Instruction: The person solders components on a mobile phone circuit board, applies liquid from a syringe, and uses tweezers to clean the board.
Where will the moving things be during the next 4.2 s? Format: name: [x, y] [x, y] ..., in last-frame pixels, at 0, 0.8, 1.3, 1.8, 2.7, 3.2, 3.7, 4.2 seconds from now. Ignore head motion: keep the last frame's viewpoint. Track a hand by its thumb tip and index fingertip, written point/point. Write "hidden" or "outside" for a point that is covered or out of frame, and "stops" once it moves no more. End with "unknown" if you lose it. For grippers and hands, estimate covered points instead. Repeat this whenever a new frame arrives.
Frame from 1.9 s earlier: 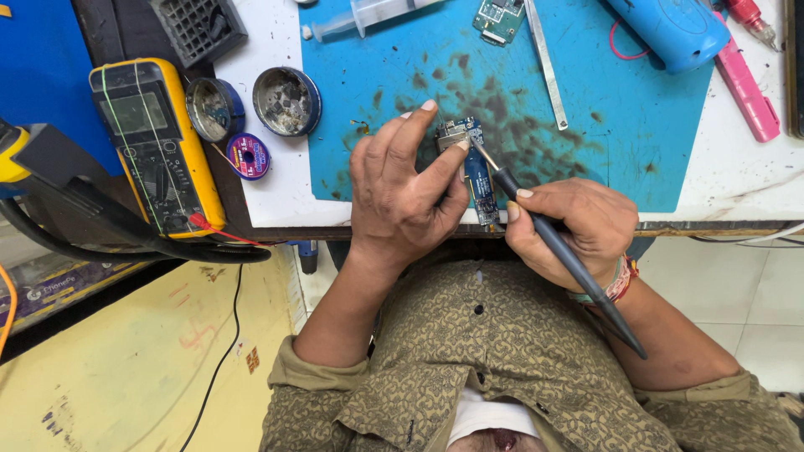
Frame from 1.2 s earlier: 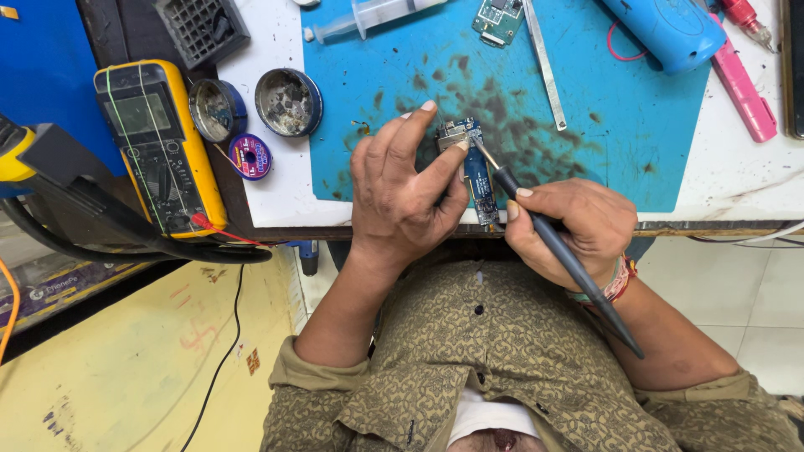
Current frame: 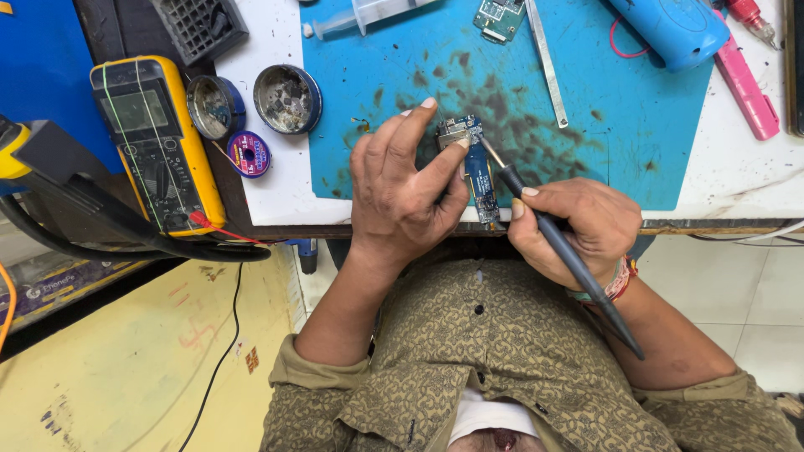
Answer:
dark gray soldering iron: [560, 245] [579, 241] [569, 243] [563, 248] [559, 247] stops
blue phone circuit board: [477, 166] [472, 166] [454, 146] stops
left hand: [458, 167]/[461, 141] [485, 186]/[447, 140] [460, 191]/[467, 137] [472, 180]/[469, 158] stops
right hand: [516, 199]/[532, 196] [548, 204]/[569, 192] [534, 205]/[553, 196] [523, 203]/[541, 204] [518, 203]/[535, 202] stops

